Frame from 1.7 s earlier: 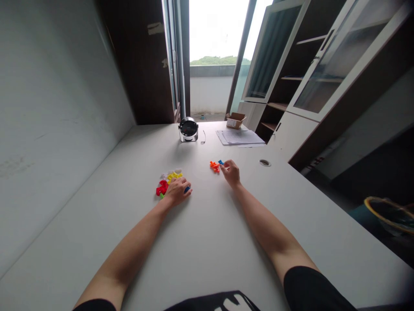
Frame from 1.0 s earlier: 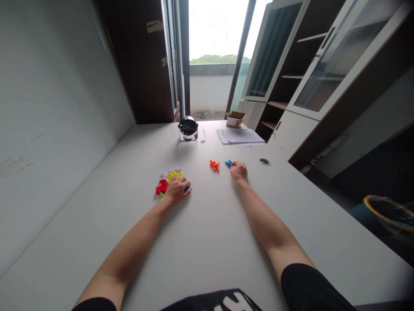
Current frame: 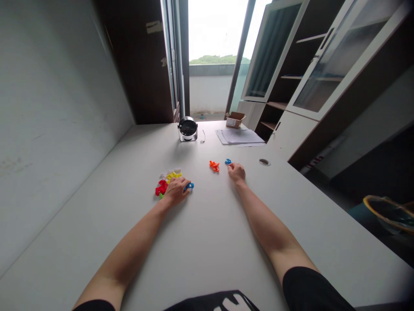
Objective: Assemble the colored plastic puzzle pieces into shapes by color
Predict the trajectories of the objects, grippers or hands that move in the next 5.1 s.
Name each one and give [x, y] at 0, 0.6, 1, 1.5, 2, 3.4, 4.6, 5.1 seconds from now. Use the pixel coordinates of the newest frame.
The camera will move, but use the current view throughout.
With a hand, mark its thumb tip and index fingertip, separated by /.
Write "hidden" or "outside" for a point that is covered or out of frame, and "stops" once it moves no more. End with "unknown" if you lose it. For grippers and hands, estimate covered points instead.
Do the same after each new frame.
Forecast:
left hand: [189, 189]/[191, 186] [189, 186]/[191, 181] [188, 183]/[188, 180] [189, 185]/[189, 181] [190, 186]/[189, 182] [190, 186]/[192, 182] [190, 183]/[191, 177] [190, 184]/[191, 177]
right hand: [230, 167]/[229, 168] [226, 165]/[224, 165] [204, 176]/[201, 176] [197, 185]/[195, 181] [197, 185]/[195, 181] [197, 185]/[195, 183] [195, 184]/[193, 180] [194, 180]/[193, 184]

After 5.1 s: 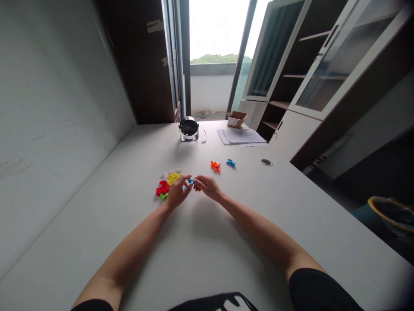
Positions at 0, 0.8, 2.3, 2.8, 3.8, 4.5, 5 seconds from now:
blue plastic puzzle piece: [191, 181] [193, 180] [194, 182] [193, 182] [220, 161] [230, 163] [230, 163]
left hand: [191, 185]/[192, 178] [190, 184]/[192, 178] [189, 183]/[192, 181] [191, 184]/[192, 181] [190, 185]/[192, 185] stops
right hand: [195, 181]/[194, 184] [197, 180]/[195, 180] [195, 185]/[193, 179] [196, 185]/[194, 178] [222, 164]/[222, 161] [232, 167]/[232, 165] [233, 168]/[232, 166]

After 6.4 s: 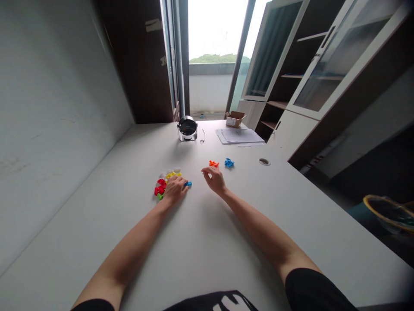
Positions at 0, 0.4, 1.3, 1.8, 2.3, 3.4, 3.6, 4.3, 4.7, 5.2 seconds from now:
right hand: [205, 172]/[202, 173] [198, 180]/[194, 178] [194, 185]/[193, 182] [195, 182]/[193, 181] [194, 183]/[193, 179] [194, 183]/[192, 180] [195, 182]/[193, 180] [194, 183]/[193, 180] [194, 184]/[193, 182] [194, 183]/[195, 184]

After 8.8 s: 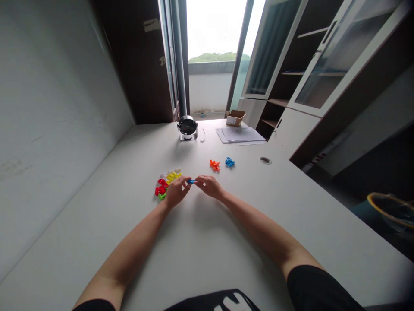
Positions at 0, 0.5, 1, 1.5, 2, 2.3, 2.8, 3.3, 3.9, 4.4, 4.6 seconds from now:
blue plastic puzzle piece: [192, 181] [193, 181] [193, 180] [201, 168] [231, 162] [231, 163] [230, 163] stops
right hand: [196, 183]/[196, 185] [196, 182]/[197, 185] [197, 182]/[194, 178] [206, 172]/[204, 170] [233, 163]/[235, 163] [233, 164]/[235, 164] [232, 163]/[234, 165] [231, 164]/[231, 164] stops

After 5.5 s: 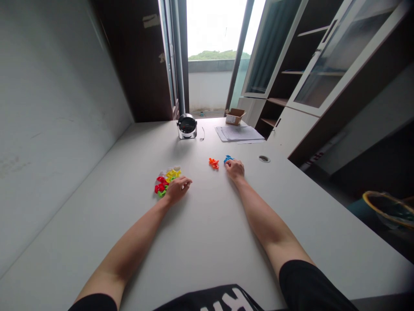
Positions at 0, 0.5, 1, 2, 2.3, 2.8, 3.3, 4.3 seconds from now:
left hand: [189, 184]/[192, 185] [181, 179]/[182, 175] [178, 178]/[177, 172] [179, 180]/[180, 174] [179, 180]/[179, 174] [179, 178]/[178, 172] [175, 166]/[176, 163] [191, 173]/[190, 171]
right hand: [227, 164]/[226, 165] [226, 163]/[223, 163] [232, 162]/[232, 158] [226, 161]/[229, 155] [224, 164]/[226, 155] [226, 161]/[228, 154] [202, 167]/[199, 167] [203, 170]/[200, 169]

